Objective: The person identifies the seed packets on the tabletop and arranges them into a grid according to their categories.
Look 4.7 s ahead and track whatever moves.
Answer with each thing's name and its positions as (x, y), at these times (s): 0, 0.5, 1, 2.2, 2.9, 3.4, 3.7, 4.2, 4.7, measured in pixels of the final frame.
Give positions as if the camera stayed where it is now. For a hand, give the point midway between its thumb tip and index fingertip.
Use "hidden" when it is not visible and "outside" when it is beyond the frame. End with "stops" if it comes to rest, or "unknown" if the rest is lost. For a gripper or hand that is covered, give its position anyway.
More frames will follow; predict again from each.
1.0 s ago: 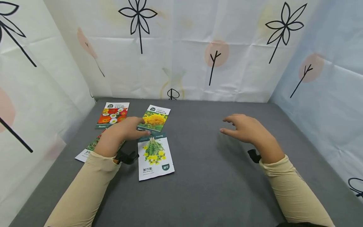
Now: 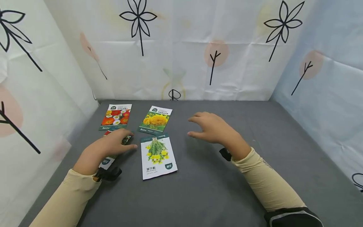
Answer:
left hand: (133, 142) (127, 142) (122, 144) stops
right hand: (188, 129) (171, 136) (155, 148) (150, 162) stops

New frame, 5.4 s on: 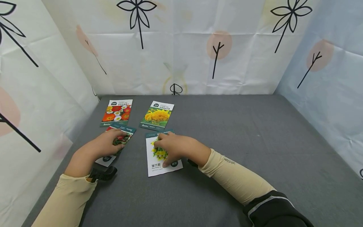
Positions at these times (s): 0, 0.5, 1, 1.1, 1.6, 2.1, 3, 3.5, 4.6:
white seed packet with yellow-flowered greens: (163, 153) (163, 153) (164, 153) (164, 153) (167, 153) (172, 152) (178, 151) (181, 151) (183, 151)
right hand: (156, 159) (157, 159) (158, 159) (158, 159) (161, 159) (166, 158) (172, 158) (175, 158) (177, 158)

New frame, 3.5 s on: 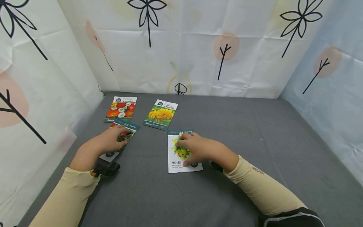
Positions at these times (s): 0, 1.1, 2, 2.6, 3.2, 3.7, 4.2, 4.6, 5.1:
right hand: (177, 157) (180, 157) (181, 157) stops

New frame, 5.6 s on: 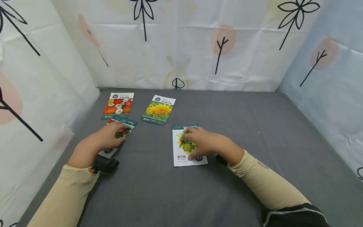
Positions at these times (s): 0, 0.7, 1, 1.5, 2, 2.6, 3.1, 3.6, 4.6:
white seed packet with yellow-flowered greens: (188, 145) (194, 146) (198, 146) (204, 146) (211, 147) (221, 146) stops
right hand: (183, 151) (189, 152) (192, 152) (199, 153) (206, 154) (215, 153) stops

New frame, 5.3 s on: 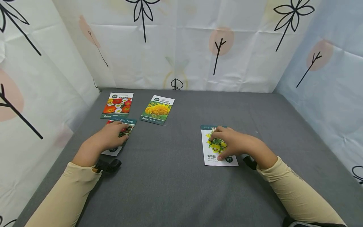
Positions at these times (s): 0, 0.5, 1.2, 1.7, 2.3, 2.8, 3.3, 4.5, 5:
seed packet with red vegetables picture: (118, 136) (118, 135) (119, 136) (120, 136) (120, 136) (122, 137) (125, 138) (135, 141) (136, 141)
left hand: (127, 132) (127, 132) (128, 132) (128, 132) (129, 133) (132, 134) (135, 135) (144, 140) (146, 140)

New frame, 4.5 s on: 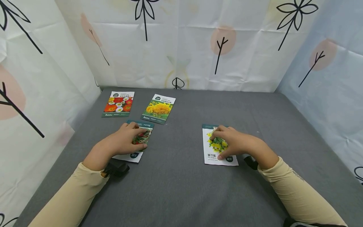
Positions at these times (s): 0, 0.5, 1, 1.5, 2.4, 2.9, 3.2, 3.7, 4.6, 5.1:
seed packet with red vegetables picture: (136, 141) (137, 141) (138, 141) (138, 141) (138, 141) (140, 142) (145, 143) (147, 143) (159, 143) (167, 143)
left hand: (145, 139) (147, 140) (145, 141) (146, 141) (146, 141) (151, 142) (155, 143) (160, 142) (171, 144) (179, 144)

